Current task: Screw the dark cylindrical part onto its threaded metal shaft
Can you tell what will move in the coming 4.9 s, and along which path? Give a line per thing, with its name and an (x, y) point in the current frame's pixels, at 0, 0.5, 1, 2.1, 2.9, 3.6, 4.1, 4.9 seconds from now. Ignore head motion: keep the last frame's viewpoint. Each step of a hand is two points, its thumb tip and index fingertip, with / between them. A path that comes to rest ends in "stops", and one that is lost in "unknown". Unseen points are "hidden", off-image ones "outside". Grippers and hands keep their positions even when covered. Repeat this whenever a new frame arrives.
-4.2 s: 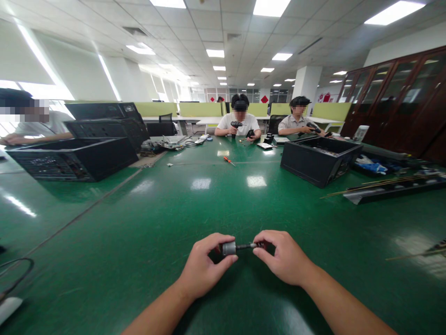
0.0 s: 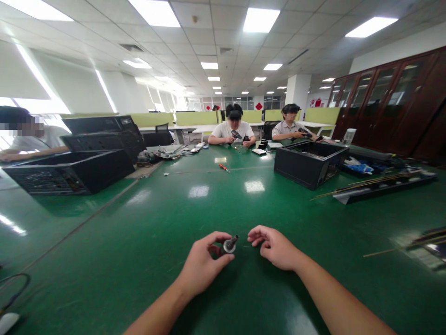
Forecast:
threaded metal shaft with silver cylinder: (229, 246) (232, 257) (235, 257) (236, 258) (235, 256) stops
left hand: (233, 255)/(233, 241) (235, 265)/(238, 252) (240, 266)/(241, 252) (241, 265)/(241, 253) (240, 264)/(240, 252) (239, 262)/(240, 250) stops
right hand: (262, 254)/(249, 240) (253, 269)/(245, 252) (248, 266)/(242, 256) (247, 263)/(244, 262) (246, 261)/(244, 260) (247, 259)/(244, 257) stops

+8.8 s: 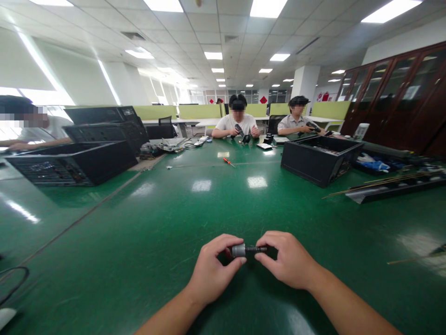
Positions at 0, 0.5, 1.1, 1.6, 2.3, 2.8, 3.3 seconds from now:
threaded metal shaft with silver cylinder: (238, 250) (238, 249) (237, 249) (237, 247) (237, 246) (220, 234) (45, 316)
dark cylindrical part: (262, 249) (263, 248) (265, 247) (266, 245) (271, 245) (274, 238) (269, 245)
left hand: (242, 259)/(245, 245) (242, 257)/(244, 243) (241, 256)/(243, 242) (241, 255)/(243, 242) (240, 255)/(242, 242) (223, 240)/(219, 225) (70, 309)/(54, 280)
right hand: (258, 256)/(257, 255) (258, 254)/(257, 253) (259, 252)/(258, 251) (262, 251)/(260, 250) (264, 250)/(263, 250) (264, 239)/(265, 242) (259, 249)/(259, 250)

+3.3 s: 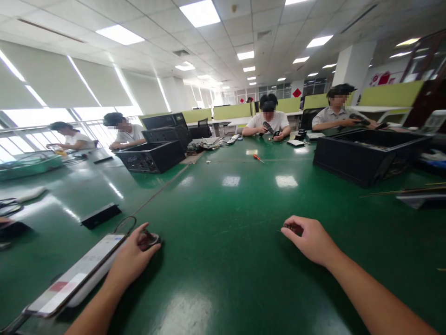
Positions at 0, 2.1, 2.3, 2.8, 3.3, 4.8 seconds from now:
threaded metal shaft with silver cylinder: (149, 240) hidden (241, 215) (271, 225) (271, 224) (271, 221)
right hand: (283, 228)/(283, 230) (273, 249)/(267, 240) (288, 239)/(281, 229) (288, 239)/(284, 227) (283, 235)/(277, 222) (280, 224)/(278, 224)

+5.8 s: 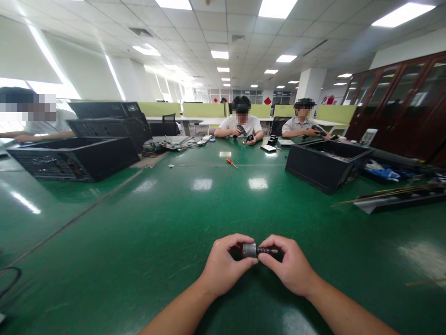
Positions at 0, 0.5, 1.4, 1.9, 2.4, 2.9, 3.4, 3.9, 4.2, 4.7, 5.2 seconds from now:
threaded metal shaft with silver cylinder: (249, 250) (249, 250) (248, 248) (248, 247) (247, 247) (247, 246) (246, 245) stops
dark cylindrical part: (268, 250) (269, 250) (269, 249) (269, 249) (269, 247) (269, 247) (270, 246) (274, 244) stops
left hand: (255, 260)/(254, 244) (254, 260)/(254, 244) (254, 258)/(253, 242) (252, 258)/(252, 241) (252, 258)/(251, 241) (253, 256)/(251, 240) (252, 255)/(250, 238) stops
right hand: (261, 256)/(260, 254) (262, 254)/(261, 254) (262, 253)/(263, 255) (263, 253)/(262, 254) (263, 252)/(263, 253) (264, 251)/(263, 252) (265, 251)/(264, 251) (266, 248)/(266, 251) stops

